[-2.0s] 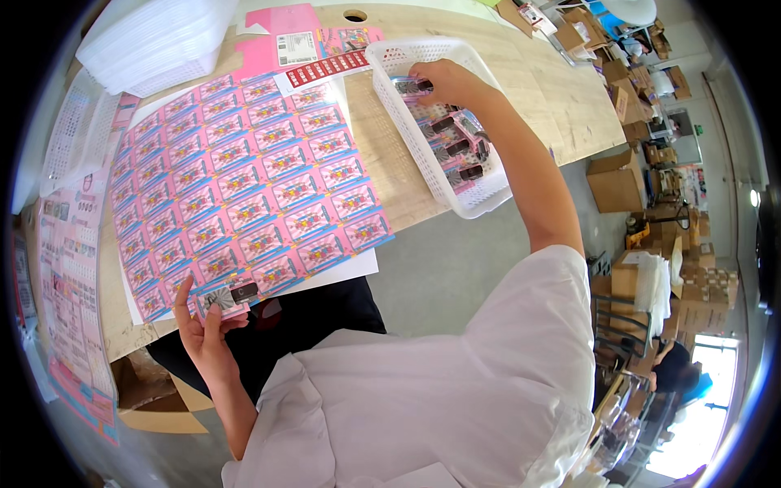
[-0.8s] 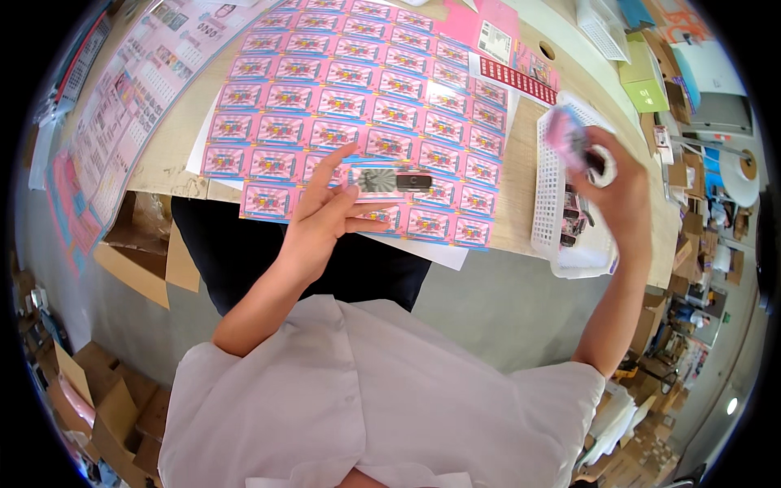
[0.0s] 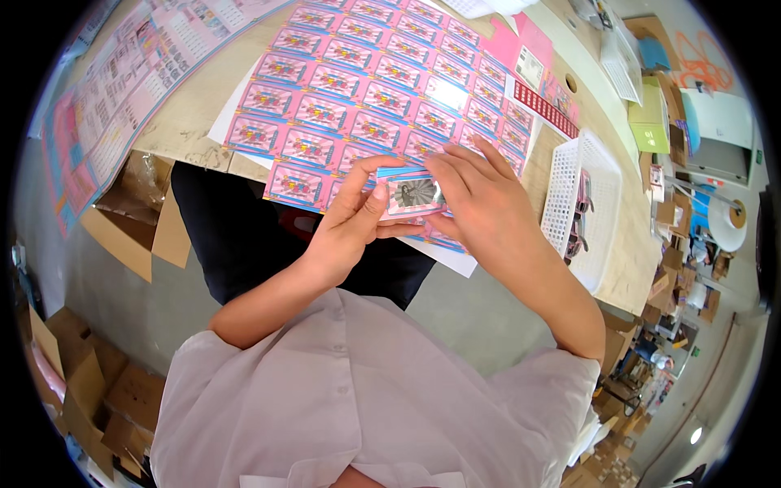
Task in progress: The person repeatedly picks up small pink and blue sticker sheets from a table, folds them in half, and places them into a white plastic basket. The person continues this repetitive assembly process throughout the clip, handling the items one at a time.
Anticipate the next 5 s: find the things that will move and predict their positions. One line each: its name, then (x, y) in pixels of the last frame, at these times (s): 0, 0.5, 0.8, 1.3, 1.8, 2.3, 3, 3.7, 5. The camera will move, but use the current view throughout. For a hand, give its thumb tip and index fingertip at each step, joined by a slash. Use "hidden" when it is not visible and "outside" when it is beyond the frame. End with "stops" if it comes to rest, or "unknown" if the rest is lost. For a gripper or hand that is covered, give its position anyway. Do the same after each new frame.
stack of opened pink and blue cards: (415, 194) (443, 200) (611, 175) (569, 172) (583, 179) stops
small pink and blue card: (297, 185) (297, 185) (297, 185) (297, 185) (297, 185) (302, 184) (256, 182) (305, 166) (308, 172)
left hand: (383, 181)/(405, 162) (391, 187)/(416, 166) (375, 217)/(391, 181) (299, 198)/(310, 182) (280, 190)/(278, 175) (280, 180)/(289, 197) (230, 179)/(241, 197) (280, 165)/(296, 168) (298, 191)/(302, 175)
right hand: (439, 215)/(432, 163) (475, 224)/(476, 177) (609, 192)/(621, 174) (564, 182)/(570, 160) (586, 185)/(595, 156) (382, 165)/(372, 134) (305, 141)/(287, 119) (318, 167)/(321, 145) (313, 178)/(321, 160)

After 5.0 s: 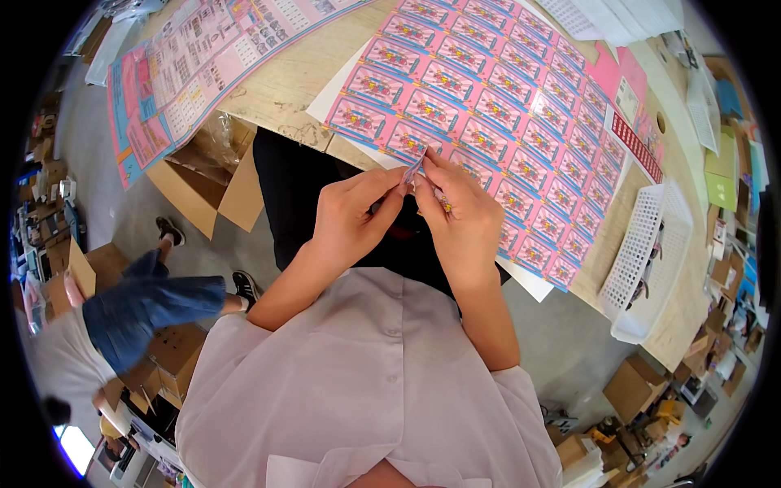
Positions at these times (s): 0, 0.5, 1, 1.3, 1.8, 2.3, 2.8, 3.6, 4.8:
stack of opened pink and blue cards: (663, 230) (663, 230) (663, 230) (663, 230) (663, 230) (663, 230) (663, 230) (645, 211) (656, 207)
small pink and blue card: (415, 172) (423, 170) (410, 166) (419, 171) (471, 215) (457, 213) (436, 204) (420, 211) (415, 208)
left hand: (398, 187)/(406, 172) (397, 187)/(405, 171) (367, 180)/(381, 163) (371, 192)/(381, 168) (444, 201)/(451, 205) (447, 217)/(442, 203) (440, 206)/(442, 192) (421, 213)/(422, 174) (417, 207)/(417, 168)
right hand: (418, 178)/(430, 162) (441, 179)/(450, 176) (457, 180)/(456, 173) (427, 198)/(424, 182) (474, 232)/(489, 218) (475, 227)/(499, 211) (496, 238)/(513, 212) (637, 221)/(645, 197) (654, 224)/(662, 203)

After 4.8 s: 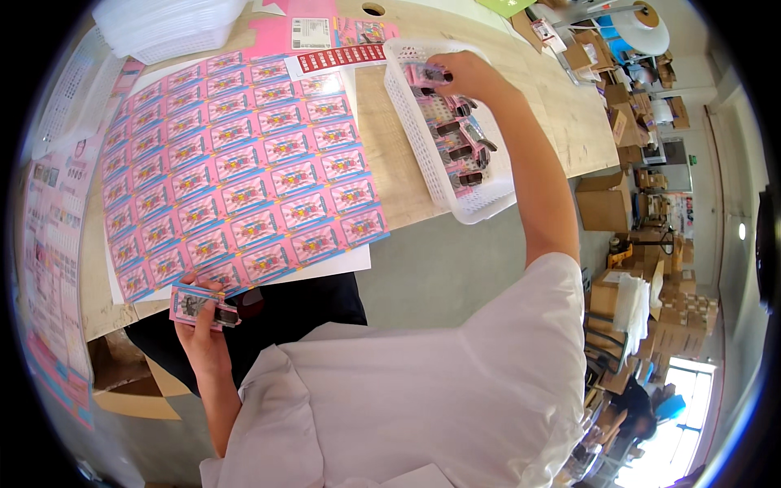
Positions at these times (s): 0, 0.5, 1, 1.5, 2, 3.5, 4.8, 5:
stack of opened pink and blue cards: (430, 74) (437, 69) (312, 159) (245, 229) (232, 243) (238, 262) (434, 83) (433, 86)
small pink and blue card: (199, 306) (211, 299) (252, 231) (212, 252) (204, 262) hidden hidden hidden
left hand: (207, 300)/(191, 272) (211, 301)/(196, 266) (267, 232)/(261, 203) (230, 251)/(233, 224) (228, 264)/(231, 234) (199, 250)/(233, 205) (223, 304)/(210, 279) (220, 306)/(207, 280)
right hand: (439, 89)/(430, 66) (441, 86)/(437, 62) (321, 189)/(302, 155) (252, 253)/(243, 214) (255, 265)/(239, 227) (278, 266)/(241, 234) (432, 97)/(422, 74) (432, 95)/(419, 73)

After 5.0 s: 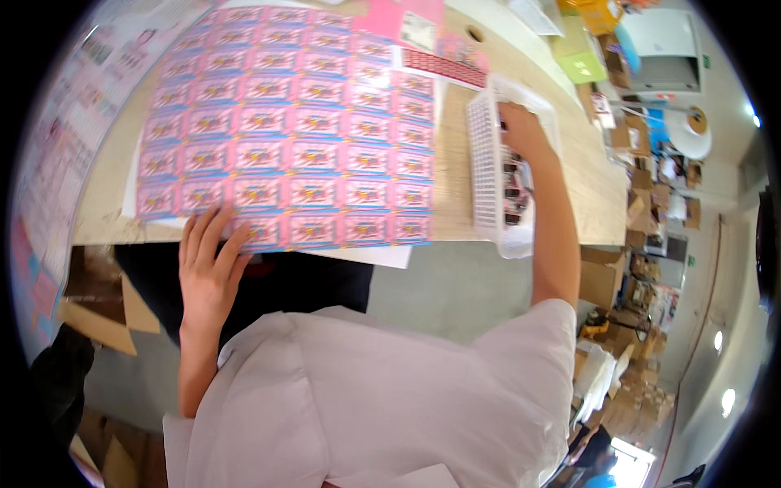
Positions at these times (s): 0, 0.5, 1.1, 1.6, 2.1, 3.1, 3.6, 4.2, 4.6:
small pink and blue card: (260, 233) (260, 233) (243, 195) (224, 240) (226, 203) (217, 210) (218, 222) (202, 221) (208, 229)
left hand: (242, 256)/(244, 226) (243, 246)/(249, 225) (223, 208)/(222, 206) (205, 235)/(223, 227) (223, 221)/(225, 198) (216, 223)/(210, 213) (213, 225)/(210, 216) (175, 222)/(188, 212) (188, 237)/(193, 210)
right hand: (498, 134)/(495, 109) (423, 183)/(419, 146) (290, 193)/(276, 160) (255, 236)/(246, 192) (237, 215)/(246, 175) (228, 225)/(230, 199) (235, 220)/(239, 214) (257, 201)/(259, 201) (239, 226)/(250, 193)

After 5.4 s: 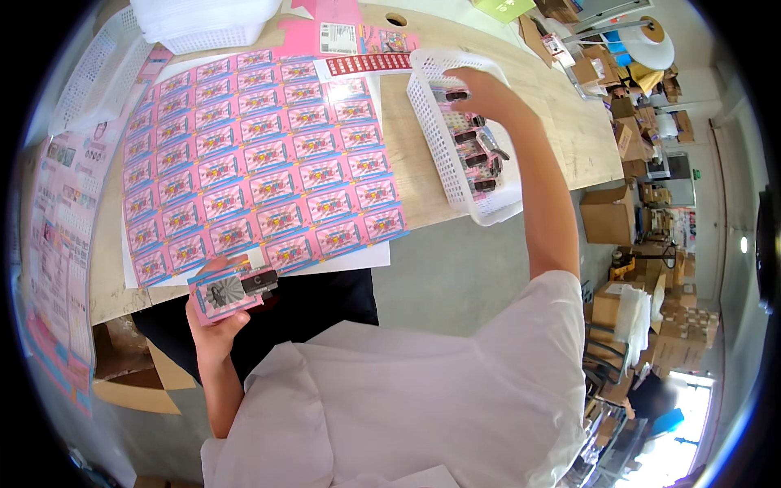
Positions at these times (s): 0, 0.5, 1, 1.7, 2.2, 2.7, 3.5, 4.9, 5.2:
stack of opened pink and blue cards: (449, 93) (440, 93) (466, 78) (315, 186) (274, 242) (259, 242) (244, 255) (450, 81) (476, 100)
small pink and blue card: (225, 293) (221, 293) (225, 287) (275, 222) (242, 247) (238, 256) hidden hidden hidden
left hand: (245, 317)/(220, 261) (238, 316)/(210, 262) (242, 309)/(215, 256) (290, 222)/(287, 190) (261, 252)/(265, 206) (264, 257)/(258, 208) (236, 275)/(244, 208) (228, 286)/(226, 247) (205, 262)/(193, 243)
right hand: (454, 106)/(449, 76) (446, 108)/(435, 85) (464, 95)/(461, 75) (341, 211)/(323, 179) (287, 253)/(279, 227) (286, 275)/(278, 234) (269, 271)/(237, 230) (447, 106)/(444, 65) (425, 84)/(415, 73)

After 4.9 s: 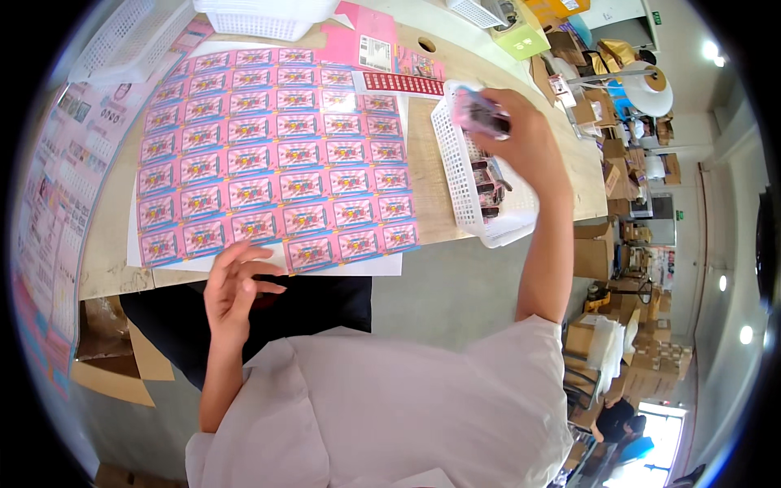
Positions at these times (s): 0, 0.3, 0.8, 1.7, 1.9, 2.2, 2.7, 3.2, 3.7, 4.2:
stack of opened pink and blue cards: (481, 115) (490, 132) (484, 128) (471, 121) stops
left hand: (248, 277)/(248, 237) (219, 250)/(210, 228) (251, 221)/(232, 199) (258, 273)/(255, 243) (254, 280)/(255, 252) (228, 279)/(228, 250) (219, 282)/(213, 266) (163, 252)/(137, 231) (156, 237)/(134, 222) (134, 256)/(119, 233)
right hand: (476, 137)/(480, 99) (445, 110)/(438, 98) (425, 75)/(425, 62) (396, 207)/(405, 184) (352, 227)/(357, 206) (318, 229)/(315, 202) (315, 232)/(309, 205) (212, 250)/(198, 209) (191, 263)/(180, 204) (190, 258)/(180, 201)

